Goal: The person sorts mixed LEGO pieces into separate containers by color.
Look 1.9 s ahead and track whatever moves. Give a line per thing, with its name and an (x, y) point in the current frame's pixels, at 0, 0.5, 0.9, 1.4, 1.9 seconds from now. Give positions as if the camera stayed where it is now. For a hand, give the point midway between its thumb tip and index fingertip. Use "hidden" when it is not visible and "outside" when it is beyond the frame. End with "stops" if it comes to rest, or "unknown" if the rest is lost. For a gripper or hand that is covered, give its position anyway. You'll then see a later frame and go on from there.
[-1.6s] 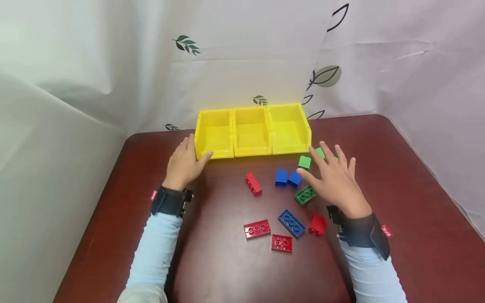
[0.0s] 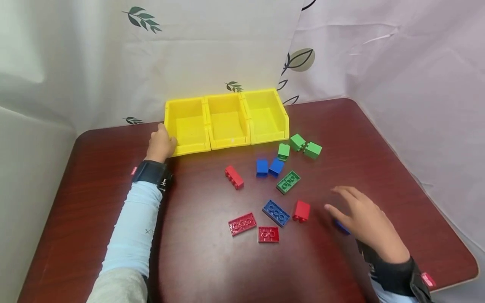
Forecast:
blue LEGO piece: (342, 226) (341, 226) (341, 225) (316, 189) (272, 115)
right hand: (332, 202) (340, 228) (340, 228) (313, 188) (271, 118)

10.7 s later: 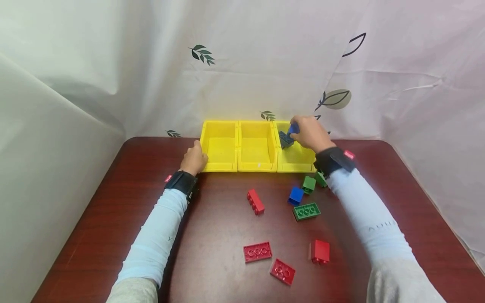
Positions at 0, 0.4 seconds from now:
blue square LEGO brick: (293, 129) (283, 128)

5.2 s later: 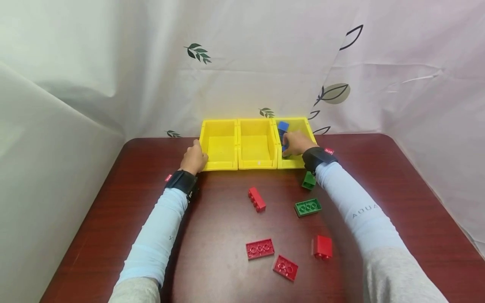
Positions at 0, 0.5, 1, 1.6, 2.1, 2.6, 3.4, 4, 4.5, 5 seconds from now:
dark green long LEGO brick: (308, 207) (308, 207) (308, 207) (304, 207) (305, 208) (306, 208) (252, 131) (248, 137) stops
right hand: (286, 151) (286, 150) (287, 153) (302, 208) (305, 212) (304, 211) (255, 133) (253, 137) (252, 143) (249, 141)

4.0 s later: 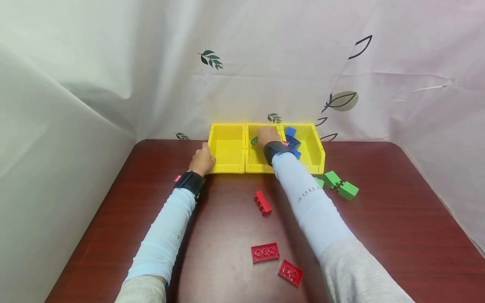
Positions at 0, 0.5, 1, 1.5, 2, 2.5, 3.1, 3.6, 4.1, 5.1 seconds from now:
light green square LEGO brick: (319, 183) (319, 183) (319, 183) (319, 183) (316, 183) (315, 185) (312, 185) (273, 142) (255, 138) hidden
right hand: (260, 142) (259, 148) (257, 145) (290, 152) (314, 187) (317, 189) (315, 188) (272, 146) (260, 133) (259, 140)

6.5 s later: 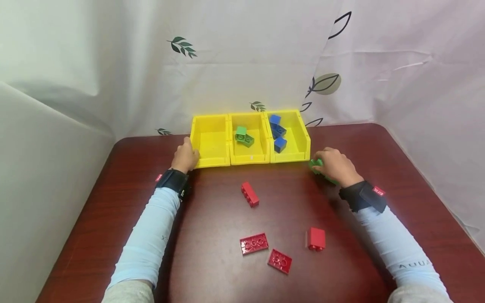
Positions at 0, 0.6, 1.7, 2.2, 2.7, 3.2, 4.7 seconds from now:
light green square LEGO brick: (316, 164) (315, 165) (241, 139) (236, 148) (237, 148) stops
right hand: (317, 165) (317, 166) (243, 140) (240, 145) (240, 145) (241, 139) (337, 176)

